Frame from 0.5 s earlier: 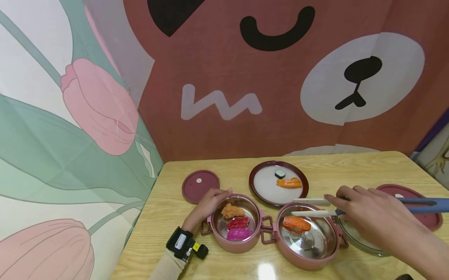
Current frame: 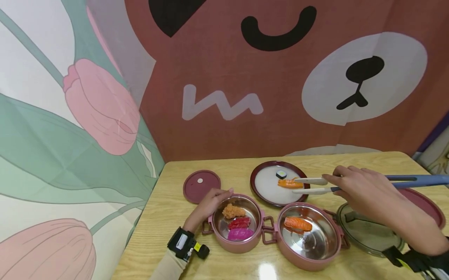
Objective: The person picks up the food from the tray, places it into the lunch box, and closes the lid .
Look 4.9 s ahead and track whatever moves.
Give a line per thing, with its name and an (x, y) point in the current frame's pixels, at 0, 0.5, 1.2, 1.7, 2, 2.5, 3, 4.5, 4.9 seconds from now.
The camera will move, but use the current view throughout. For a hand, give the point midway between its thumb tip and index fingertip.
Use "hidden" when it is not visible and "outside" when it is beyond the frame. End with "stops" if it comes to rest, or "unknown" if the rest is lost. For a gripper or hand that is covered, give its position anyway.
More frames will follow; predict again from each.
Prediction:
blue and white tongs: (372, 184) (352, 175) (346, 175) (347, 175) (353, 176) (363, 178) (375, 188) (378, 222) (378, 223)
yellow-orange sushi piece: (290, 184) (290, 183) (289, 182) (290, 184) (291, 185) (294, 185) (298, 195) (301, 234) (299, 235)
right hand: (331, 188) (320, 182) (318, 182) (320, 183) (322, 183) (329, 184) (337, 195) (339, 231) (338, 232)

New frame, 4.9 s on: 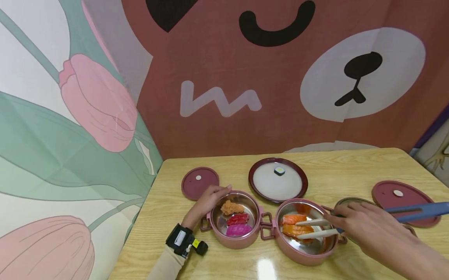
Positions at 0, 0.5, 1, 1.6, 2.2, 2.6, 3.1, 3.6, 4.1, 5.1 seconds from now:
blue and white tongs: (375, 219) (376, 220) (376, 207) (370, 193) (345, 178) (334, 173) (329, 173) (338, 175) (349, 182) (374, 214)
small maki roll: (279, 170) (279, 170) (279, 170) (279, 170) (279, 170) (278, 170) (278, 170) (282, 174) (283, 179) (294, 210)
right hand: (336, 227) (338, 227) (336, 214) (328, 195) (314, 180) (308, 178) (306, 179) (308, 177) (314, 182) (336, 218)

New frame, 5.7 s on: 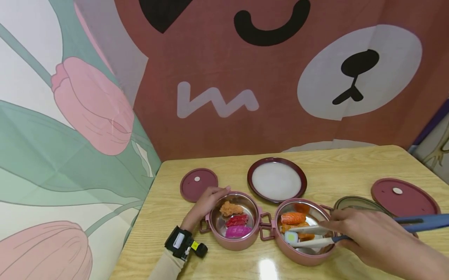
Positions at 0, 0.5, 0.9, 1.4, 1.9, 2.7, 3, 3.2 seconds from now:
blue and white tongs: (375, 229) (375, 232) (377, 233) (376, 225) (362, 194) (316, 173) (313, 173) (312, 172)
right hand: (330, 238) (331, 240) (333, 242) (336, 235) (324, 193) (299, 170) stops

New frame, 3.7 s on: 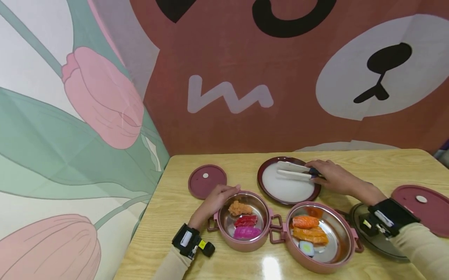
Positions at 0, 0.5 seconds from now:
right hand: (311, 173) (337, 173)

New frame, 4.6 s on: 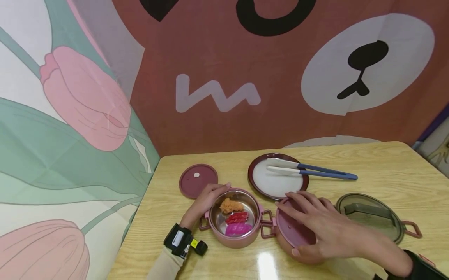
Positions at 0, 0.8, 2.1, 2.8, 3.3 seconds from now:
smaller maroon lid: (199, 181) (199, 181) (201, 179) (203, 181) (208, 177)
left hand: (232, 189) (233, 189) (210, 182) (214, 181) (219, 180)
right hand: (285, 227) (286, 231) (302, 208) (312, 205) (314, 202)

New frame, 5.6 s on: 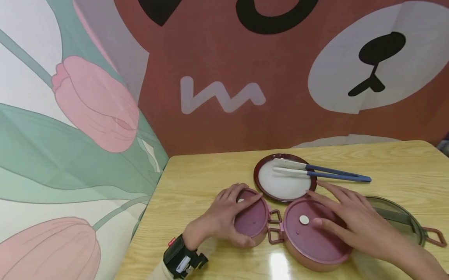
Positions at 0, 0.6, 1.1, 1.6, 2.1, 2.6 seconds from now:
larger maroon lid: (316, 231) (316, 231) (318, 233) (322, 234) (319, 209) (284, 194)
pink steel-lined lunch box tier: (316, 240) (316, 240) (317, 241) (322, 243) (319, 220) (284, 206)
left hand: (259, 221) (278, 225) (284, 232) (284, 233) (280, 212) (249, 198)
right hand: (312, 210) (351, 221) (350, 235) (357, 238) (352, 211) (319, 196)

